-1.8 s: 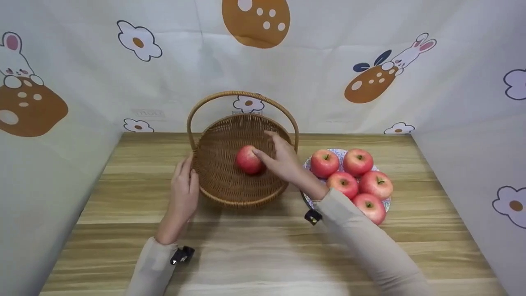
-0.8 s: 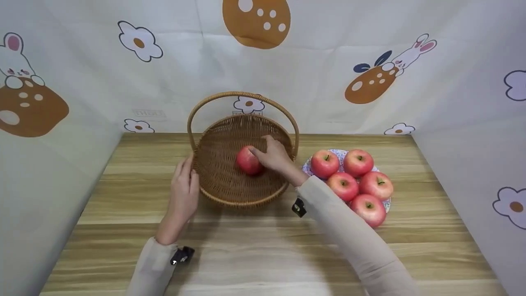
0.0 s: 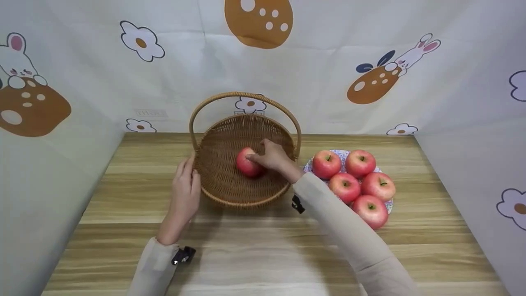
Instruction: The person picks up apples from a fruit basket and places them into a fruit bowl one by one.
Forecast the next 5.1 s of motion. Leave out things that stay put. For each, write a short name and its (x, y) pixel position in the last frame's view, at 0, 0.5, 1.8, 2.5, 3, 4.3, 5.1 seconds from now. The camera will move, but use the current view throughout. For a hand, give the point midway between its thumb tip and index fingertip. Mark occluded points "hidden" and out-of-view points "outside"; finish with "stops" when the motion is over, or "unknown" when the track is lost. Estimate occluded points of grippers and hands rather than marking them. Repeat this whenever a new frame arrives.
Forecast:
red apple: (249, 162) (244, 170) (245, 169) (245, 166) (247, 163) (259, 160) (271, 164)
right hand: (251, 151) (240, 166) (238, 168) (237, 167) (242, 164) (253, 162) (265, 164)

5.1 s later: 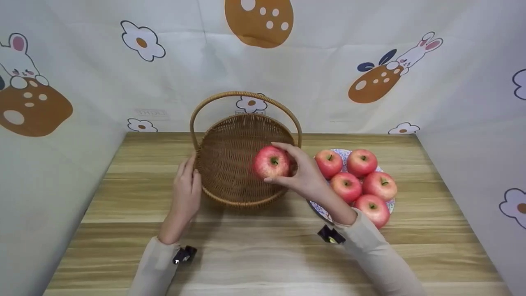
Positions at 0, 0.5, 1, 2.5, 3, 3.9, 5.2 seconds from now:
red apple: (271, 164) (283, 165) (292, 168) (313, 179) (315, 180) (316, 184) (316, 186)
right hand: (265, 164) (278, 165) (287, 168) (310, 178) (309, 178) (310, 182) (314, 182)

